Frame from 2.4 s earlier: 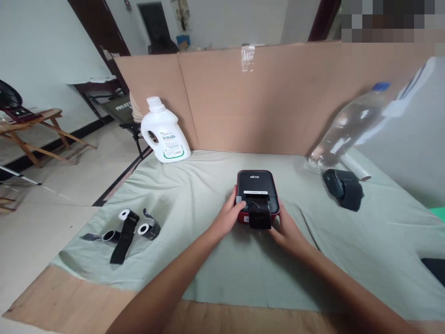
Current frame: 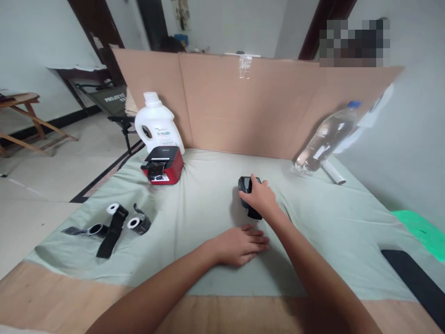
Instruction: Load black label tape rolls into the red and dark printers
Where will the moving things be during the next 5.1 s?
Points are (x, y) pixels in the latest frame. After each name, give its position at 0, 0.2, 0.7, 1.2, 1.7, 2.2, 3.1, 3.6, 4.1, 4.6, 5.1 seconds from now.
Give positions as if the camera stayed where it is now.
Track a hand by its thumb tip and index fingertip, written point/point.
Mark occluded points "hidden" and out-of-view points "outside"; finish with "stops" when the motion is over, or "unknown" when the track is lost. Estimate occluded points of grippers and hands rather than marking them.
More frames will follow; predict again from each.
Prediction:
black label tape roll: hidden hidden hidden hidden hidden hidden (248, 191) (247, 192) (215, 194) (163, 202) (169, 205)
left hand: (255, 256)/(271, 251) (254, 257)/(270, 256) (229, 199)/(234, 184) (230, 201)/(237, 188) (230, 198)/(235, 189) (230, 198)/(236, 189) (237, 182)/(239, 170) (247, 187)/(250, 187) (215, 190)/(217, 179) (168, 203)/(164, 200) (154, 197)/(140, 190)
right hand: (241, 190)/(253, 175) (236, 191)/(249, 177) (250, 184)/(259, 177) (258, 196)/(255, 188) stops

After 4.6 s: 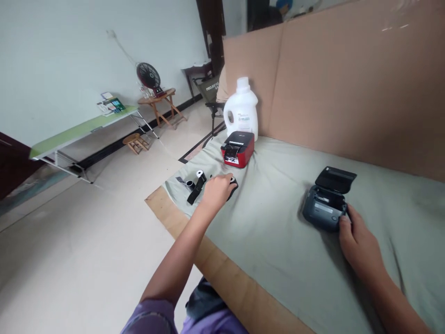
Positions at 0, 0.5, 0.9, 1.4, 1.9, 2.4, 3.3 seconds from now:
black label tape roll: (200, 177) (200, 176) (200, 176) (276, 173) (332, 203) (331, 192) (328, 202)
left hand: (235, 185)/(232, 181) (226, 176)/(218, 168) (204, 174)/(202, 172) (271, 175)/(270, 162) (328, 203)/(323, 190) (326, 216)/(318, 197) (328, 218)/(318, 194)
right hand: (342, 217)/(344, 204) (342, 217)/(345, 205) (342, 216)/(345, 205) (348, 208)/(344, 192) (338, 208)/(331, 200) (340, 197)/(331, 191) (345, 191)/(341, 185)

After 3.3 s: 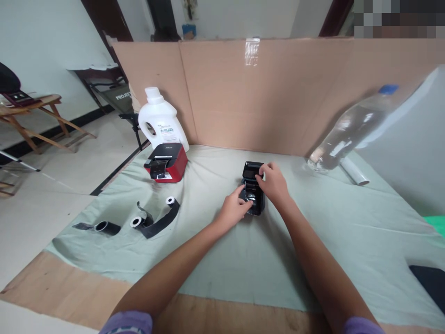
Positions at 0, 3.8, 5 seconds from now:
red and black label printer: (166, 163) (231, 166) (260, 193)
small dark label printer: (252, 193) (344, 192) (344, 192)
left hand: (253, 202)/(244, 185) (217, 165)/(219, 159) (244, 191)/(246, 182)
right hand: (258, 177)/(256, 173) (233, 185)/(249, 158) (262, 212)/(279, 187)

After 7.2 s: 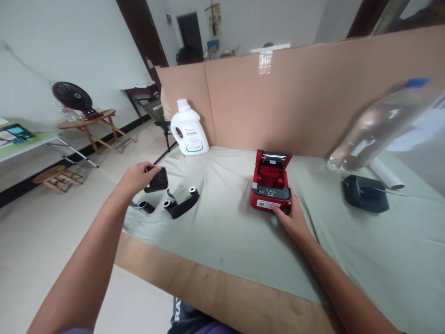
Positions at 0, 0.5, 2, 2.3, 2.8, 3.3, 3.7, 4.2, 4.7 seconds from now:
black label tape roll: (193, 193) (193, 193) (193, 193) (195, 192) (238, 182) (277, 177) (270, 180) (271, 184) (274, 185)
black label tape roll: (156, 177) (153, 198) (157, 193) (161, 196) stops
left hand: (160, 169)/(157, 172) (161, 191)/(152, 189) (163, 186)/(163, 185) (201, 192)/(192, 190) (238, 187)/(237, 177) (267, 189)/(260, 165) (272, 205)/(269, 184) (269, 208)/(272, 186) (264, 202)/(270, 189)
right hand: (272, 204)/(287, 183) (272, 204)/(285, 183) (271, 204)/(286, 183) (271, 203)/(286, 183) (266, 184)/(259, 178) (280, 177)/(275, 174) (273, 179)/(269, 177) (276, 182)/(270, 180) (272, 178)/(271, 181)

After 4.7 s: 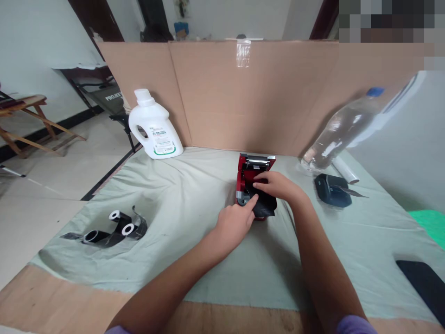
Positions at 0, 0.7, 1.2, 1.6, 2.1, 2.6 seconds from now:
left hand: (249, 213)/(254, 196) (247, 219)/(258, 209) (239, 203)/(239, 188) (240, 202)/(240, 192) (239, 202)/(241, 190) (241, 201)/(242, 184)
right hand: (256, 185)/(254, 187) (269, 187)/(269, 172) (269, 191)/(270, 175) (269, 192)/(268, 175) (270, 191)/(268, 177) (269, 207)/(268, 189)

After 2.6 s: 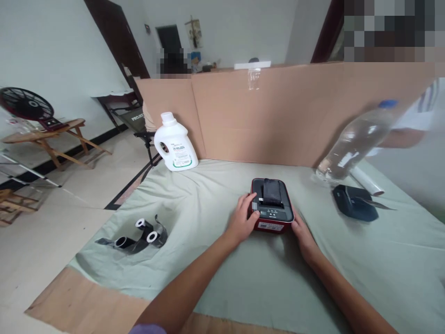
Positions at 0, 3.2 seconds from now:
red and black label printer: (271, 205) (178, 178)
small dark label printer: (355, 203) (261, 212)
left hand: (256, 212)/(257, 195) (260, 295)/(271, 264)
right hand: (285, 219)/(283, 200) (251, 221)/(265, 216)

